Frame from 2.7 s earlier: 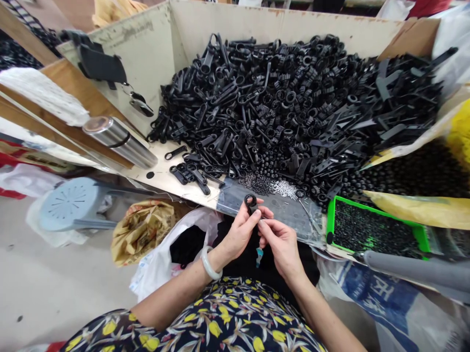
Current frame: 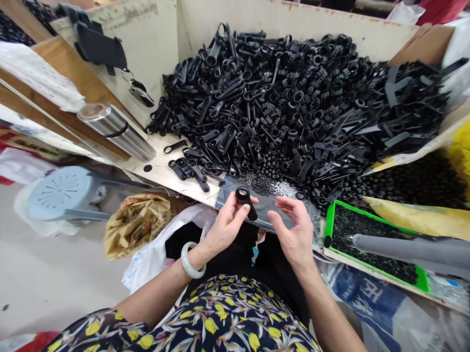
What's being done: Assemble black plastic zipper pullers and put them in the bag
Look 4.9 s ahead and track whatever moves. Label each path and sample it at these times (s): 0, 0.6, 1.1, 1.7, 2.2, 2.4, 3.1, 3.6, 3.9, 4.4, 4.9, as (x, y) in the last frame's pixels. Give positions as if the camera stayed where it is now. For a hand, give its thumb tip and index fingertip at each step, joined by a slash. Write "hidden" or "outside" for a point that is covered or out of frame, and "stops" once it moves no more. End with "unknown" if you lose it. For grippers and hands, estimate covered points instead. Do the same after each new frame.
black plastic ring-ended puller: (246, 201) (257, 210) (265, 210) (259, 225) hidden hidden hidden hidden (263, 207) stops
left hand: (251, 205)/(254, 201) (254, 221)/(260, 211) (253, 222)/(246, 195) (266, 240)/(273, 219) (253, 187)/(256, 180) (272, 177)/(272, 178) (265, 194)/(263, 191) (267, 210)/(274, 207) (266, 209)/(272, 201) (269, 210)/(269, 208) (270, 210)/(268, 208)
right hand: (267, 211)/(273, 200) (248, 216)/(243, 205) (257, 216)/(251, 207) (248, 232)/(248, 239) (250, 208)/(253, 189) (254, 212)/(261, 192) (260, 210)/(266, 206) (283, 218)/(278, 213) (280, 214)/(275, 208) (289, 212)/(283, 207) (294, 206)/(291, 201)

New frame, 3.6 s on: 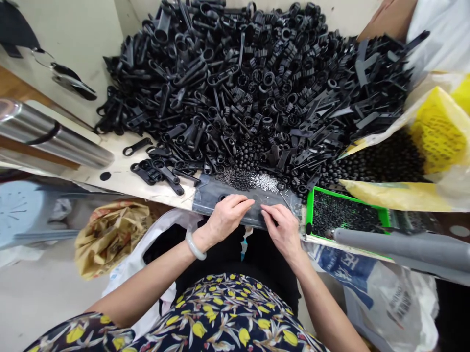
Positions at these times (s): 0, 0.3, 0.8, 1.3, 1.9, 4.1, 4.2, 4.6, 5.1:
grey electric screwdriver: (408, 249) (408, 249) (408, 249) (408, 249) (408, 249) hidden hidden (301, 189) (291, 191)
left hand: (247, 207)/(255, 203) (247, 206)/(252, 196) (250, 207)/(250, 204) (251, 207)/(249, 205) (252, 207)/(249, 204) (252, 209)/(251, 208) stops
right hand: (265, 212)/(260, 208) (262, 209)/(256, 203) (270, 206)/(264, 201) (276, 198)/(273, 194) (261, 203)/(262, 204) unknown

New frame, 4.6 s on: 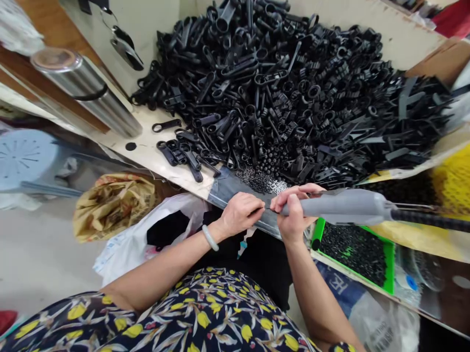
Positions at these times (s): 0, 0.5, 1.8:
grey electric screwdriver: (338, 206) (327, 206) (321, 201)
right hand: (289, 194)/(304, 191) (282, 193)/(295, 192) (275, 192)/(284, 193)

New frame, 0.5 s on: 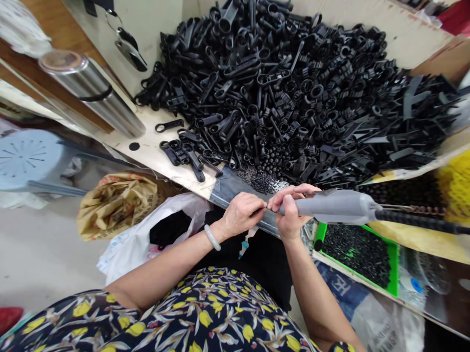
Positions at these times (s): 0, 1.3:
right hand: (285, 193)/(297, 192) (277, 192)/(286, 193)

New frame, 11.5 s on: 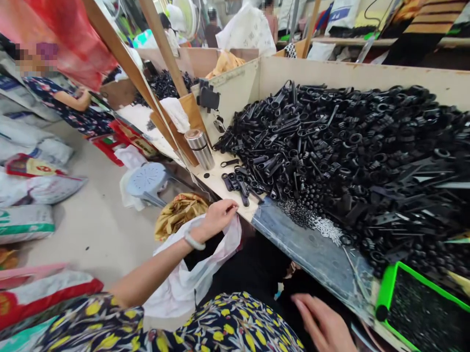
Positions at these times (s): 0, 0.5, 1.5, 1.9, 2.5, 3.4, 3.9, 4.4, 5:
black plastic ring-ended puller: (244, 195) (245, 197) (261, 209) (264, 211) (271, 215) (283, 238) (282, 243) (271, 228) (272, 216)
black plastic ring-ended puller: hidden hidden (244, 191) (245, 198) (275, 141) hidden hidden hidden hidden
white plastic bag: (192, 269) (211, 242) stops
left hand: (236, 208)/(237, 210) (247, 202)/(245, 203) (250, 196)/(243, 202) (245, 208)/(242, 218) (275, 152)/(267, 159) (291, 236)/(292, 234) (292, 237)/(295, 236) (284, 239)/(279, 230) (275, 217)/(274, 220)
right hand: (300, 310)/(293, 304) (259, 222)/(254, 220) (264, 220)/(261, 215) (267, 218)/(267, 212) (274, 222)/(272, 221) (303, 240)/(298, 236) (293, 230)/(289, 230) (313, 241)/(310, 240) (312, 243)/(309, 243)

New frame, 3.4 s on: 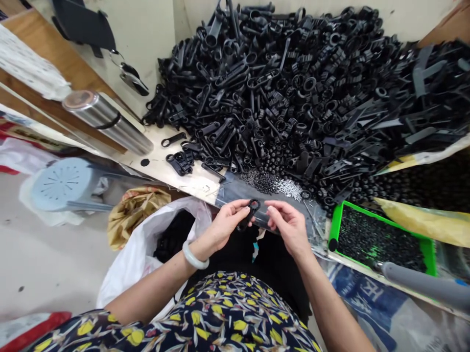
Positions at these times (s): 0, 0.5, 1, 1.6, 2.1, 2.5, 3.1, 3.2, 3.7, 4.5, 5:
black plastic ring-ended puller: (249, 212) (249, 217) (235, 206) (237, 191) (239, 188) (237, 205) (240, 212) (241, 214) (241, 214) (250, 214) (250, 214)
left hand: (256, 209)/(258, 205) (257, 210)/(260, 207) (249, 215)/(244, 205) (239, 191)/(238, 195) (247, 189)/(242, 194) (254, 210)/(249, 211) (257, 216)/(253, 218) (259, 217)/(254, 219) (258, 217)/(254, 223) (264, 219)/(261, 217) (267, 217)/(263, 217)
right hand: (268, 209)/(264, 204) (258, 202)/(255, 201) (278, 205)/(276, 204) (277, 207)/(275, 207) (274, 210)/(271, 210) (257, 211)/(253, 209) (258, 218)/(254, 217) (259, 220)/(255, 218) (261, 222)/(254, 220) (267, 216)/(264, 218) (268, 216)/(265, 216)

